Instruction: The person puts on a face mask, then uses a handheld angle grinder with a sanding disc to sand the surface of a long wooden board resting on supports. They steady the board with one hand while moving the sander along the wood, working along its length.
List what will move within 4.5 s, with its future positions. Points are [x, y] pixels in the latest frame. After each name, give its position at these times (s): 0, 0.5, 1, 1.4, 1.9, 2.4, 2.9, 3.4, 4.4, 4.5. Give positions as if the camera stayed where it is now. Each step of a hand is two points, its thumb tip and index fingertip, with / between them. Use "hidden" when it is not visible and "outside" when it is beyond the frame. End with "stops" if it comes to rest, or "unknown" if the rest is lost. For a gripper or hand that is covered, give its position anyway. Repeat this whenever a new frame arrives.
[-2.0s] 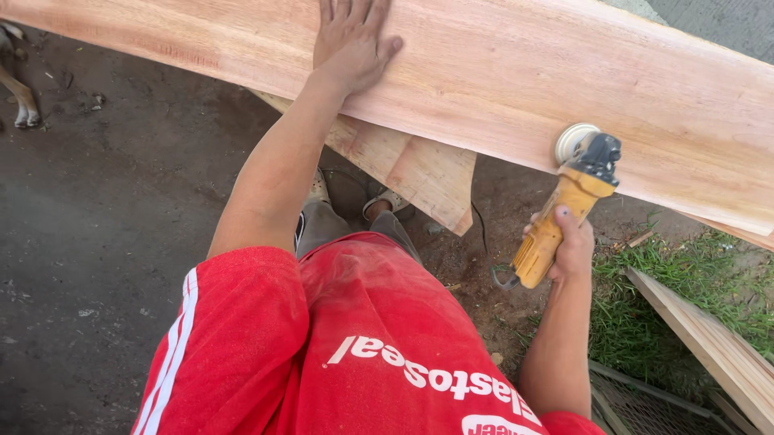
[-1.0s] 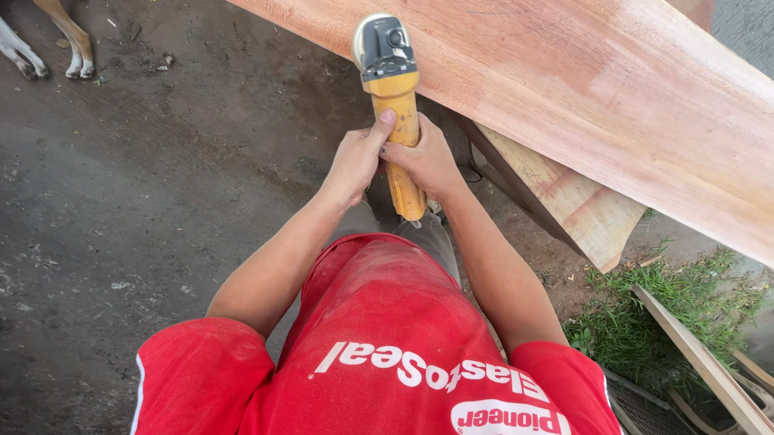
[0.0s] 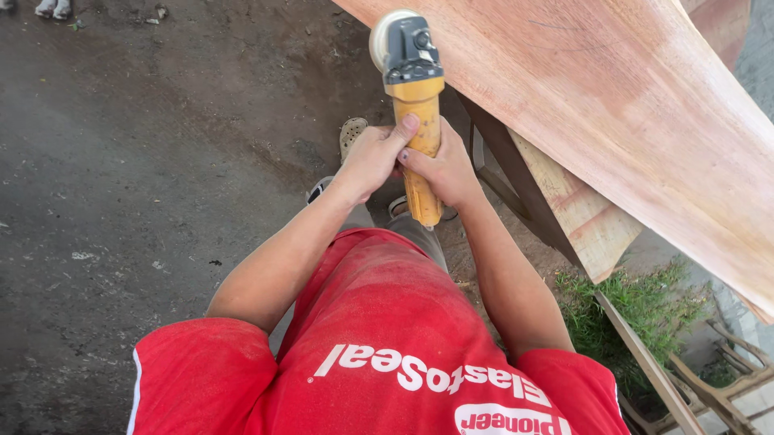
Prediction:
yellow angle grinder with sanding disc: [416, 118] [518, 189] [468, 141] [449, 114] [560, 201] [609, 233] [460, 112] [522, 124] [544, 138] [520, 118]
left hand: [411, 118]/[422, 150] [520, 192]/[497, 213] [464, 146]/[448, 177] [440, 116]/[451, 146] [562, 205]/[537, 226] [618, 237]/[567, 252] [455, 111]/[456, 140] [523, 121]/[509, 158] outside outside
right hand: [404, 154]/[411, 125] [501, 214]/[506, 192] [450, 173]/[453, 153] [435, 149]/[442, 123] [545, 226]/[546, 206] [593, 251]/[589, 236] [452, 138]/[450, 116] [510, 144]/[510, 128] [529, 148]/[524, 144] [501, 130]/[500, 125]

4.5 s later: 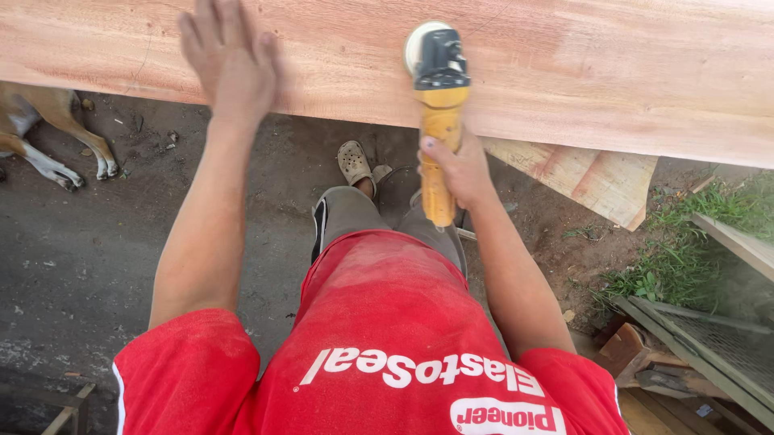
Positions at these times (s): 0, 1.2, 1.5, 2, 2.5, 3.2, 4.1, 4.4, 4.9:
yellow angle grinder with sanding disc: [441, 121] [478, 128] [509, 135] [579, 144] [471, 149] [609, 178] [606, 179] [619, 161] [458, 109]
left hand: [268, 29]/outside [257, 22]/outside [256, 21]/outside [256, 23]/outside [312, 44]/outside [420, 90]/[384, 26] [501, 107]/[497, 51] [358, 136]/[320, 100] [236, 13]/outside
right hand: [425, 141]/[429, 133] [459, 135]/[460, 128] [491, 139]/[491, 134] [568, 145]/[561, 141] [451, 156]/[458, 139] [596, 186]/[591, 179] [597, 188]/[590, 179] [608, 170]/[595, 164] [442, 121]/[440, 118]

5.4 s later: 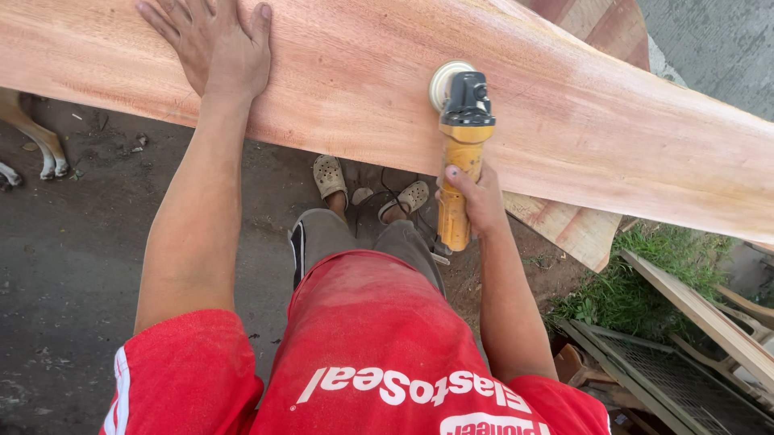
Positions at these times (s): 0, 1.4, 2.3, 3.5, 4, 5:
yellow angle grinder with sanding disc: [463, 155] [526, 141] [494, 128] [504, 93] [596, 131] [404, 106]
left hand: outside outside outside [254, 0]/outside outside outside
right hand: [449, 167]/[448, 160] [519, 134]/[507, 135] [478, 125]/[474, 124] [488, 82]/[482, 84] [596, 120]/[580, 120] [387, 106]/[389, 107]

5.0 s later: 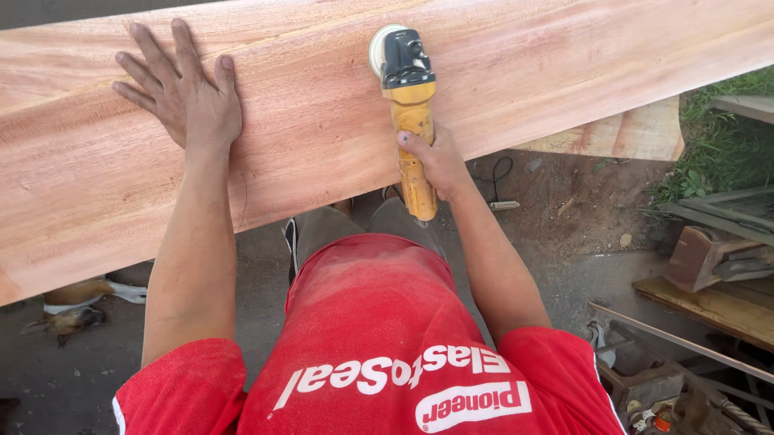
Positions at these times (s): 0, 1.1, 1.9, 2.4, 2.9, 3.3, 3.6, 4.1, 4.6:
yellow angle grinder with sanding disc: [411, 120] [641, 66] [582, 42] [682, 13] [556, 91] [589, 76] [654, 56] [574, 78] [548, 78]
left hand: [231, 52]/[177, 19] [403, 34]/outside [415, 51]/outside [416, 49]/outside [417, 49]/outside [413, 47]/outside [413, 45]/outside [417, 43]/outside [407, 29]/outside
right hand: [397, 131]/[398, 126] [643, 56]/[622, 58] [568, 43]/[556, 44] outside/[659, 1] [548, 108]/[538, 99] [579, 87]/[568, 81] [645, 59]/[634, 58] [563, 84]/[552, 79] [539, 89]/[527, 76]

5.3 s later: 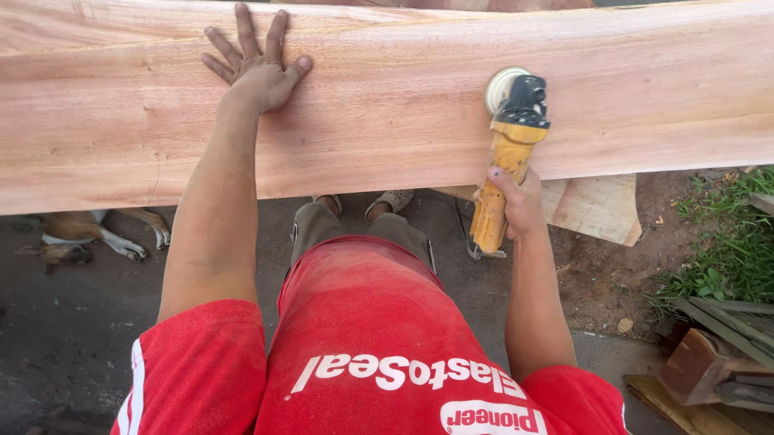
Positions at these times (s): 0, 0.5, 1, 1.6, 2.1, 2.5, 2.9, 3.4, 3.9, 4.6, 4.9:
yellow angle grinder with sanding disc: [509, 158] [460, 164] [385, 171] [506, 154] [491, 163] [500, 168] [589, 167] [510, 167] [617, 148] [639, 144] [548, 184]
left hand: [319, 55]/[288, 2] [314, 53]/[300, 54] [302, 190]/[278, 163] [505, 155]/[515, 178] [489, 166]/[490, 184] [496, 170]/[509, 185] [595, 162]/[574, 199] [406, 158]/[376, 124] [419, 150]/[375, 112] [418, 124]/[374, 87] [403, 112]/[363, 79]
right hand: [491, 167]/[490, 162] [447, 181]/[447, 174] [369, 191]/[379, 175] [502, 181]/[497, 164] [481, 189]/[476, 181] [495, 193]/[490, 178] [582, 187]/[572, 174] [500, 186]/[499, 173] [600, 158]/[590, 155] [625, 155]/[615, 153] [538, 204]/[534, 190]

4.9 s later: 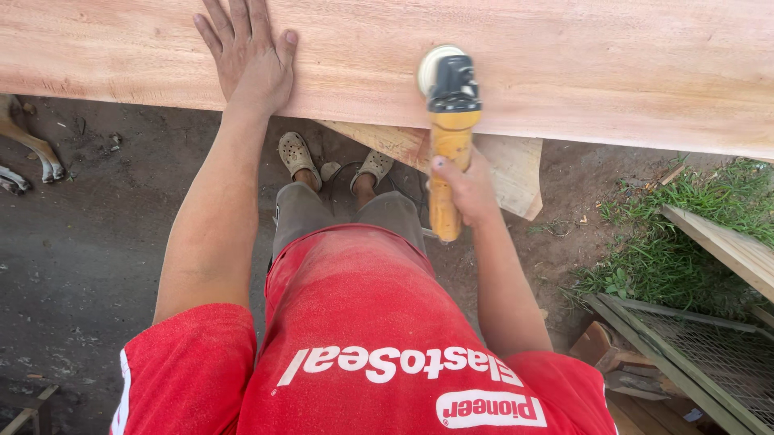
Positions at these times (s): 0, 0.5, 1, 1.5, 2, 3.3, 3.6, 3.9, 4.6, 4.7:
yellow angle grinder with sanding disc: [450, 141] [528, 159] [302, 118] [101, 68] [281, 79] [273, 79] [187, 91] [243, 96] [247, 96] [200, 100]
left hand: [295, 29]/outside [355, 130]/[327, 71] [283, 137]/[321, 145] [106, 73]/[172, 102] [278, 82]/[303, 124] [277, 76]/[294, 122] [187, 93]/[230, 131] [241, 97]/[276, 130] [78, 27]/outside [78, 27]/outside
right hand: [436, 160]/[437, 148] [516, 167]/[508, 162] [293, 150]/[297, 140] [75, 104]/[93, 90] [261, 107]/[265, 95] [240, 97]/[247, 84] [159, 118]/[174, 105] [210, 120]/[223, 107] [220, 105]/[240, 103] [177, 117]/[200, 109]

